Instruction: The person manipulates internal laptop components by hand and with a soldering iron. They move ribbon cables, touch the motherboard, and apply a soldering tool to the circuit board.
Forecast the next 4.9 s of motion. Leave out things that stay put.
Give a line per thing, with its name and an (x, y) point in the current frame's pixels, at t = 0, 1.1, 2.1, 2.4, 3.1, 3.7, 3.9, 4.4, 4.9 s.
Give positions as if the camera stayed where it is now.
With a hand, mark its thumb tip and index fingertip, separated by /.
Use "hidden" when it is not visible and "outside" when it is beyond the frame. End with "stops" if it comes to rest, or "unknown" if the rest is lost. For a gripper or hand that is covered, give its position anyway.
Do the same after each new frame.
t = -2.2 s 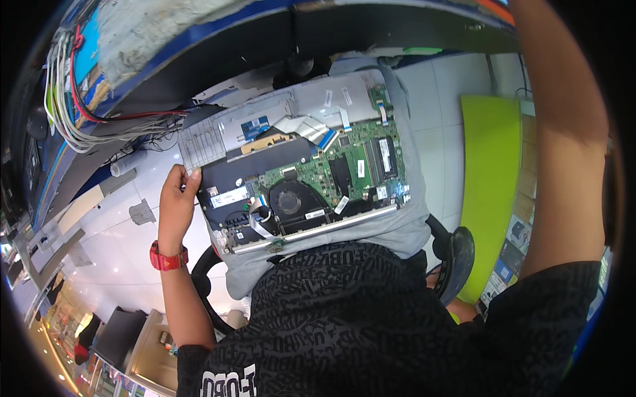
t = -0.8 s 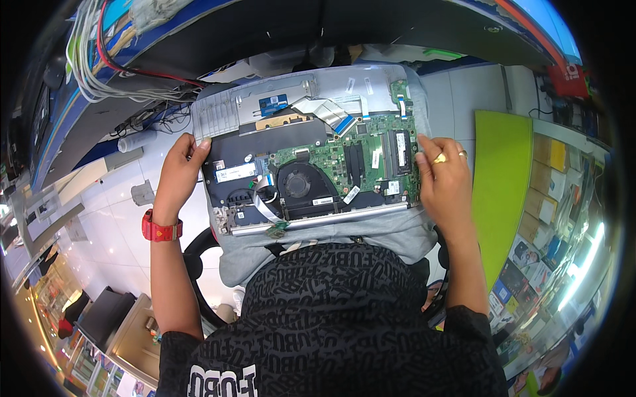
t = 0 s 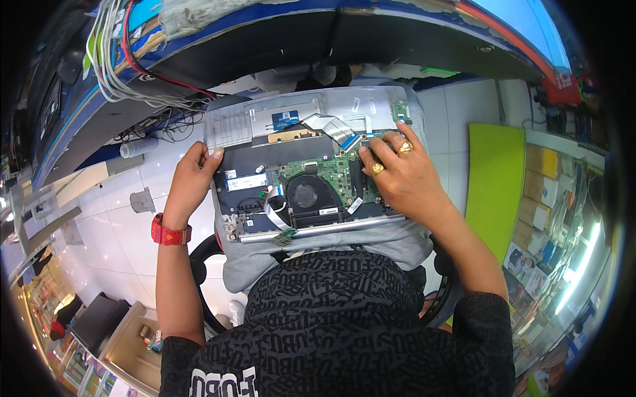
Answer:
right hand: (375, 169)/(368, 151) (444, 129)/(417, 124) (431, 7)/(434, 4) (414, 116)/(413, 110) (381, 166)/(372, 151) (378, 169)/(370, 164) (387, 167)/(377, 156) (379, 172)/(366, 158) (387, 164)/(373, 154)

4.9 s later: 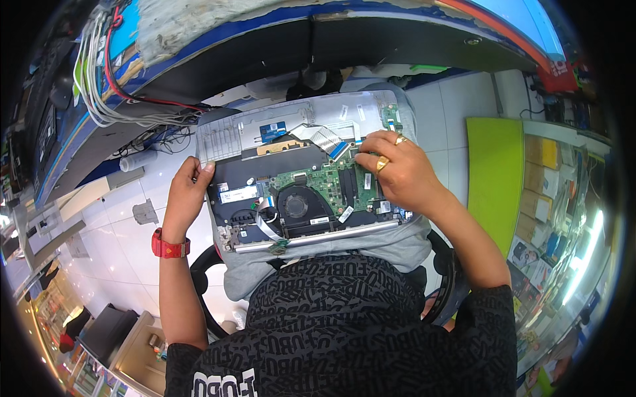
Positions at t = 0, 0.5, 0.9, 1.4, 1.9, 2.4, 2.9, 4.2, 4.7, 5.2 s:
right hand: (377, 168)/(362, 159) (370, 171)/(365, 167) (372, 174)/(360, 164) (364, 176)/(357, 167) (378, 166)/(368, 158) (370, 173)/(357, 166) (369, 170)/(366, 167) (361, 183)/(356, 173) (377, 172)/(366, 160) (367, 174)/(352, 162)

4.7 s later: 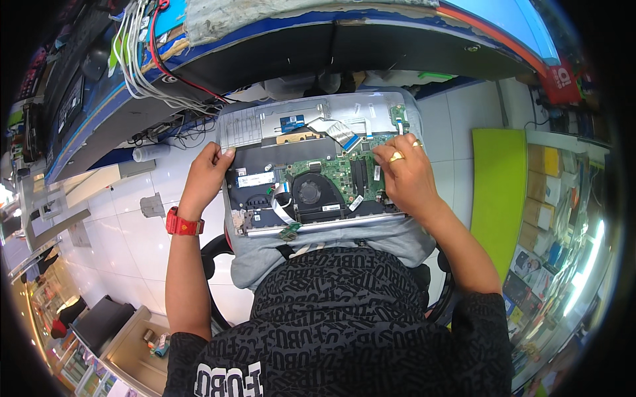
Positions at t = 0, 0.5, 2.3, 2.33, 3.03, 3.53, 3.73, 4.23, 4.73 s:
red and black power cable with plug: hidden hidden (220, 202) (222, 205) (227, 216) (228, 216) (228, 215) (226, 221) (225, 224)
left hand: (232, 151)/(219, 163) (232, 151)/(220, 162) (222, 206)/(216, 198) (225, 209)/(218, 202) (233, 227)/(237, 223) (231, 226)/(234, 222) (232, 225)/(235, 221) (236, 228)/(234, 223) (287, 250)/(265, 229)
right hand: (386, 166)/(376, 155) (377, 169)/(363, 156) (388, 82)/(382, 79) (388, 81)/(382, 80) (392, 86)/(385, 82) (390, 86)/(384, 82) (390, 87)/(384, 82) (387, 87)/(383, 82) (383, 87)/(382, 85)

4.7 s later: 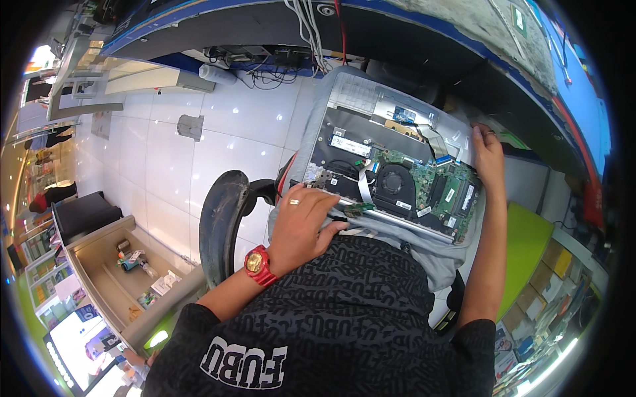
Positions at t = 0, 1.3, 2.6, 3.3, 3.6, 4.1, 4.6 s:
open silver laptop with exposed motherboard: (397, 159) (395, 160) (394, 159) (396, 156) (396, 155) (389, 179) (404, 172)
left hand: (341, 225)/(332, 195) (332, 72)/(342, 77) (330, 77)/(341, 83) (334, 71)/(344, 78) (337, 79)/(349, 84) (344, 90)/(341, 88) (332, 232)/(325, 212)
right hand: (477, 127)/(474, 125) (405, 91)/(418, 101) (408, 85)/(415, 98) (407, 83)/(420, 98) (407, 87)/(427, 103) (426, 155)/(456, 153) (419, 125)/(447, 123)

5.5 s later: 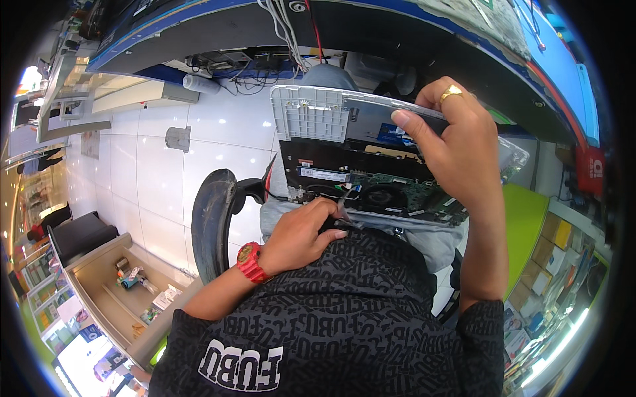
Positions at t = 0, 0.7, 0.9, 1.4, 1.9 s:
small green circuit board with white ribbon cable: (343, 226) (343, 227) (343, 221) (307, 224) (291, 224)
left hand: (341, 233)/(338, 219) (342, 230)/(338, 223) (338, 223)/(334, 220) (285, 216)/(307, 214) (298, 223)/(295, 212)

